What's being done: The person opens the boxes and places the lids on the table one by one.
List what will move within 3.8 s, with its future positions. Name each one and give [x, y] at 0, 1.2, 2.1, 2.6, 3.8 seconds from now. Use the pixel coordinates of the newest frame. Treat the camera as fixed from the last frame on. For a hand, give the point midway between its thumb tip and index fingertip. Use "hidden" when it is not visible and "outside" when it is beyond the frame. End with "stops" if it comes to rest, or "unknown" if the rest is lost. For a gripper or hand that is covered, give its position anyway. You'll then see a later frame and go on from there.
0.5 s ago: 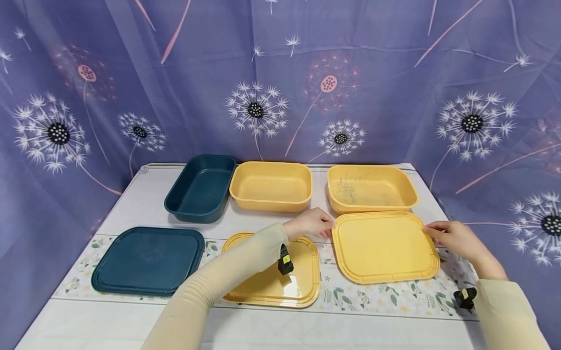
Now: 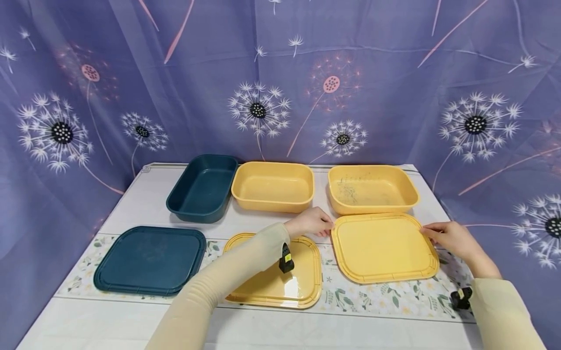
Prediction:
left hand: [336, 229] [335, 230] [335, 230] [336, 234] [320, 245]
right hand: [424, 229] [423, 232] [423, 232] [425, 235] [391, 246]

